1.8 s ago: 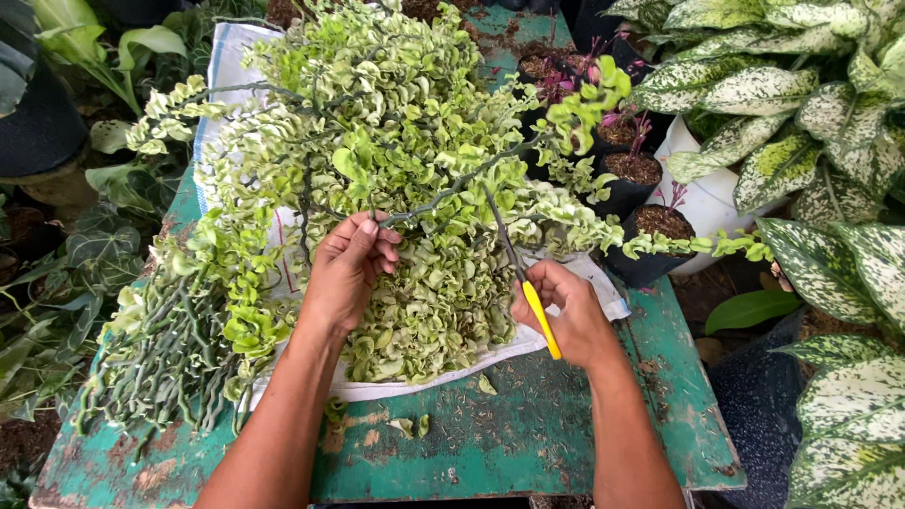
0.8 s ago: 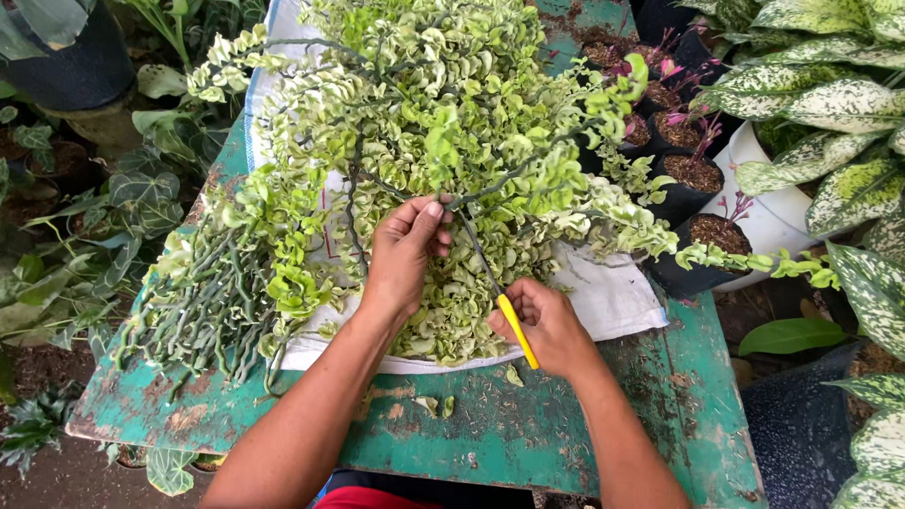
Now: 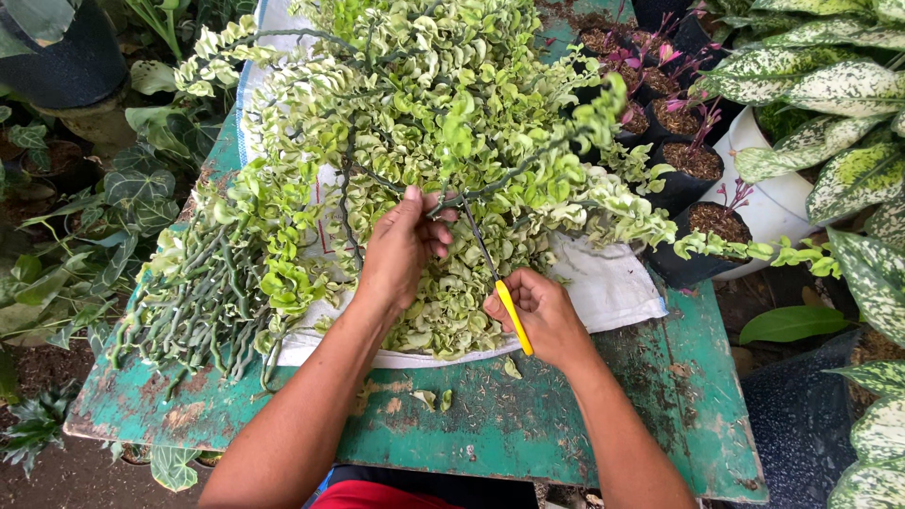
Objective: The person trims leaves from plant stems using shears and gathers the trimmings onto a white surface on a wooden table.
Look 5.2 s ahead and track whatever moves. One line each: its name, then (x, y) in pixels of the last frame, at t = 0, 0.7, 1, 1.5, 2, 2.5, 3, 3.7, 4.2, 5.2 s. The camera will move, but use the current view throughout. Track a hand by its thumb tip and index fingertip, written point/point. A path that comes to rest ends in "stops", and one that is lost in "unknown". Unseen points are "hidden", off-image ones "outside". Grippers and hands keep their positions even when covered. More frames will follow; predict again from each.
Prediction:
yellow and black scissors: (496, 277) (496, 280) (498, 279) (499, 278) (502, 274) (501, 277) (509, 275) (548, 263) (542, 266) (530, 289)
long leafy zigzag stem: (544, 153) (548, 148) (534, 160) (534, 160) (534, 160) (534, 160) (534, 160) (528, 165) (536, 126) (506, 153)
short stem cutting with bright green leaves: (452, 148) (450, 147) (444, 148) (446, 219) (183, 218) (209, 238) (202, 246) hidden hidden hidden
left hand: (413, 191)/(445, 202) (433, 200)/(443, 198) (429, 201)/(439, 186) (402, 271)/(414, 256) (144, 282)/(159, 275) (175, 281)/(188, 283) (136, 281)/(147, 339) (459, 223)/(450, 211) (450, 200)/(443, 199) (395, 238)/(398, 244)
right hand: (485, 306)/(498, 304) (478, 308)/(497, 309) (482, 304)/(501, 307) (484, 304)/(501, 298) (490, 302)/(505, 300) (489, 306)/(505, 303) (498, 299)/(511, 301) (526, 285)/(542, 280) (522, 292)/(541, 288) (514, 322)/(531, 296)

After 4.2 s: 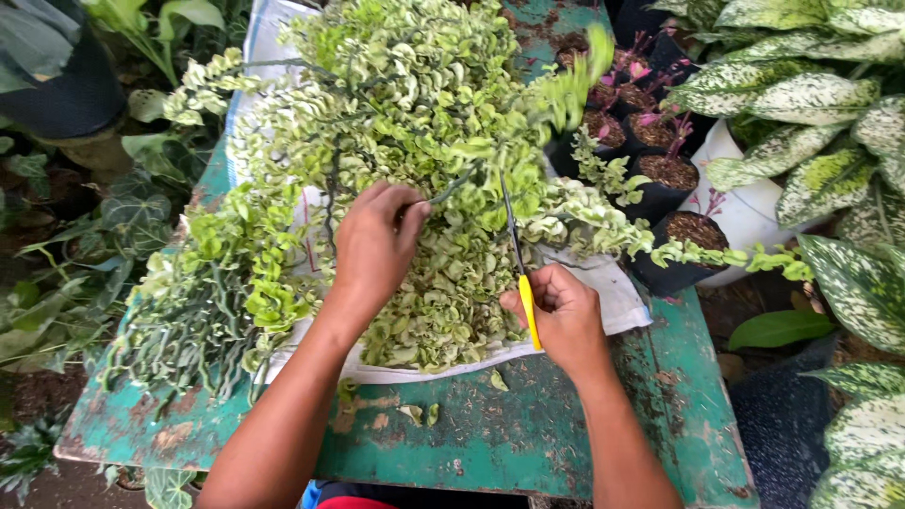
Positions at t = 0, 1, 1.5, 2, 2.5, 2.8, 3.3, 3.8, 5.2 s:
yellow and black scissors: (520, 271) (509, 294) (500, 294) (497, 291) (495, 291) (496, 290) (498, 289) (503, 288) (510, 282)
long leafy zigzag stem: (512, 139) (482, 165) (492, 173) (491, 173) (500, 177) (501, 175) (499, 177) (479, 173) (479, 173)
short zigzag stem cutting: hidden (407, 224) (417, 226) (416, 227) (422, 229) (424, 228) (423, 231) (430, 237) (156, 275)
left hand: (428, 210)/(423, 210) (376, 249)/(379, 254) (383, 254)/(385, 260) (382, 253)/(386, 260) (387, 259)/(389, 263) (389, 261)/(392, 265) (391, 262)/(394, 267) (415, 283)/(421, 278) (117, 313)/(130, 309)
right hand: (502, 297)/(520, 293) (494, 326)/(511, 302) (485, 322)/(502, 312) (484, 318)/(499, 315) (483, 318)/(499, 316) (483, 318)/(499, 316) (481, 318)/(500, 316) (490, 316)/(503, 303) (502, 309)/(511, 303)

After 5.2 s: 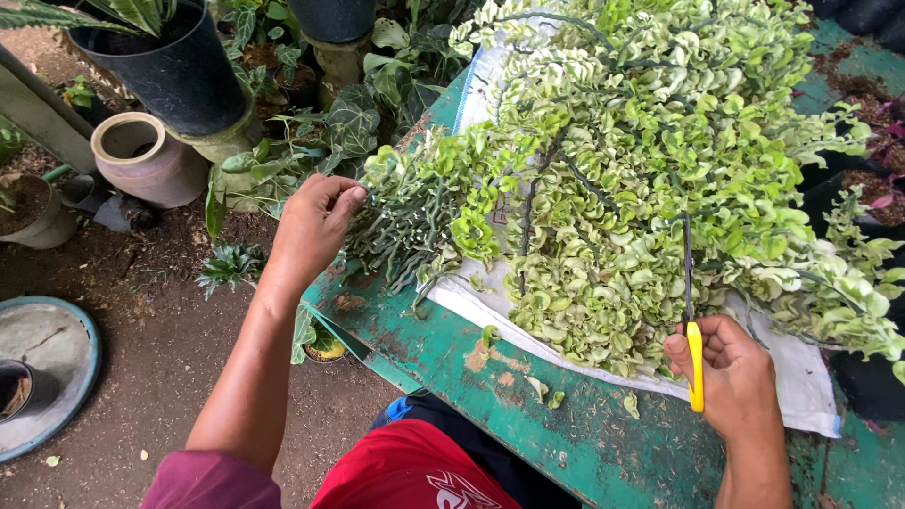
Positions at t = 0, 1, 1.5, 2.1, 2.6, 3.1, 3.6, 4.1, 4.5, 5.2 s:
yellow and black scissors: (690, 317) (748, 323) (751, 321) (682, 321) (656, 321) (666, 317) (675, 313) (669, 315) (674, 310) (680, 307)
long leafy zigzag stem: (775, 190) (775, 190) (787, 186) (721, 116) (659, 102) (686, 121) (681, 120) (700, 133) stops
left hand: (360, 191)/(364, 192) (667, 218)/(651, 217) (674, 226)/(667, 232) (643, 207)/(647, 193) (632, 192)/(615, 193) (644, 210)/(630, 208) (639, 207)/(629, 206) (648, 221)/(640, 217) (650, 224)/(644, 216) (628, 211)/(631, 193)
right hand: (669, 340)/(678, 337) (711, 336)/(730, 330) (714, 335)/(734, 330) (648, 344)/(682, 337) (626, 351)/(667, 340) (636, 338)/(679, 334) (644, 330)/(673, 337) (636, 337)/(672, 336) (640, 330)/(676, 335) (651, 326)/(683, 336)

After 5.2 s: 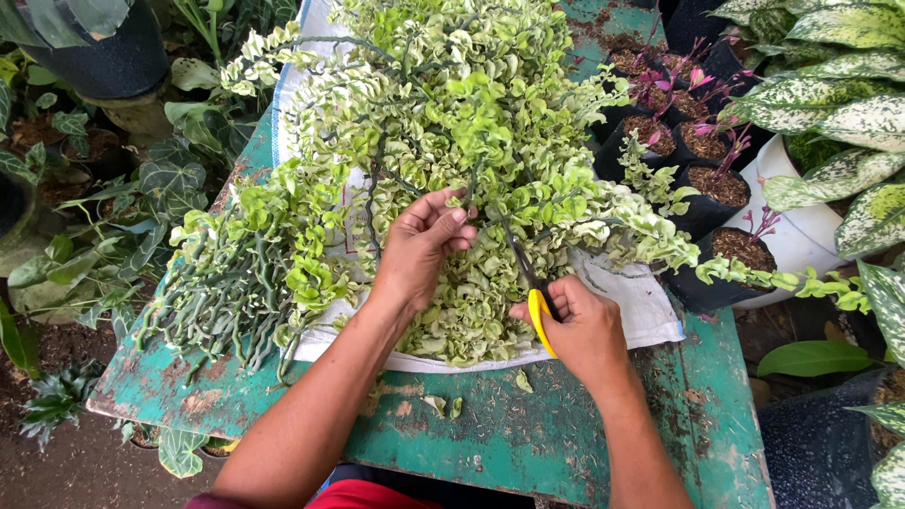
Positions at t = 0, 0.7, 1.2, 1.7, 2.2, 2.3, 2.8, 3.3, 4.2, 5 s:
long leafy zigzag stem: (479, 139) (491, 150) (492, 151) (489, 148) (477, 138) (481, 139) (486, 148) (486, 146) (503, 153) (510, 157)
left hand: (458, 212)/(458, 194) (474, 221)/(465, 188) (478, 225)/(467, 193) (482, 227)/(467, 189) (480, 228)/(466, 194) (483, 231)/(469, 196) (491, 238)/(478, 203) (491, 238)/(477, 204) (484, 232)/(479, 201) (491, 235)/(491, 208)
right hand: (514, 308)/(542, 307) (515, 320)/(549, 298) (519, 312)/(547, 296) (526, 306)/(551, 302) (509, 329)/(543, 313) (509, 328)/(541, 311) (506, 322)/(534, 311) (502, 320)/(529, 311) (508, 307)/(534, 305) (509, 314)/(533, 310)

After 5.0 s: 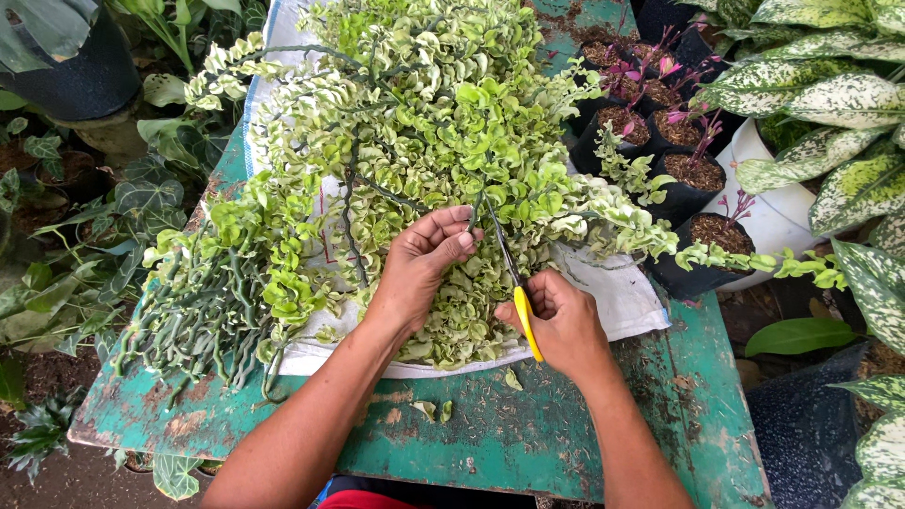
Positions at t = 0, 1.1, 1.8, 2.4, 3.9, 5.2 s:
yellow and black scissors: (516, 283) (521, 276) (529, 270) (533, 267) (528, 278) (526, 277)
long leafy zigzag stem: (485, 156) (491, 158) (500, 167) (498, 168) (498, 159) (101, 234)
left hand: (471, 234)/(469, 207) (480, 244)/(473, 210) (481, 243)/(474, 212) (485, 245)/(477, 213) (473, 238)/(476, 216) (98, 336)/(78, 305)
right hand: (494, 312)/(519, 306) (498, 307)/(538, 289) (514, 292)/(551, 284) (517, 289)/(559, 273) (506, 301)/(522, 302) (507, 304)/(536, 295)

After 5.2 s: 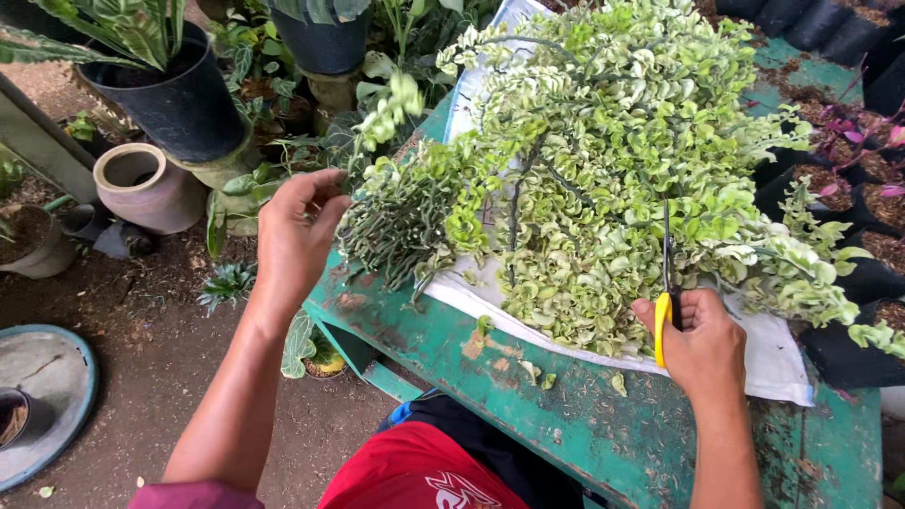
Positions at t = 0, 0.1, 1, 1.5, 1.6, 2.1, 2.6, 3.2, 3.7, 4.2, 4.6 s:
yellow and black scissors: (666, 288) (665, 286) (645, 308) (653, 306) (663, 302) (676, 294) (677, 296) (651, 299) (661, 299) (650, 303) (644, 303)
long leafy zigzag stem: (375, 130) (367, 138) (547, 134) (658, 177) (663, 179) (672, 188) (663, 166) (650, 168) (656, 172) (655, 180) (655, 180)
left hand: (345, 199)/(343, 173) (341, 202)/(339, 177) (503, 211)/(498, 198) (611, 231)/(607, 215) (613, 231)/(609, 217) (618, 238)/(618, 224) (613, 235)/(616, 214) (609, 239)/(619, 228) (603, 240)/(612, 229) (602, 245)/(614, 230) (596, 243)/(606, 228)
right hand: (638, 305)/(668, 310) (636, 303)/(667, 308) (619, 333)/(631, 315) (643, 333)/(634, 330) (658, 329)/(636, 332) (696, 316)/(649, 325) (688, 323)/(644, 329) (630, 321)/(637, 318) (635, 316)/(649, 310) (623, 321)/(641, 315) (620, 318)/(636, 313)

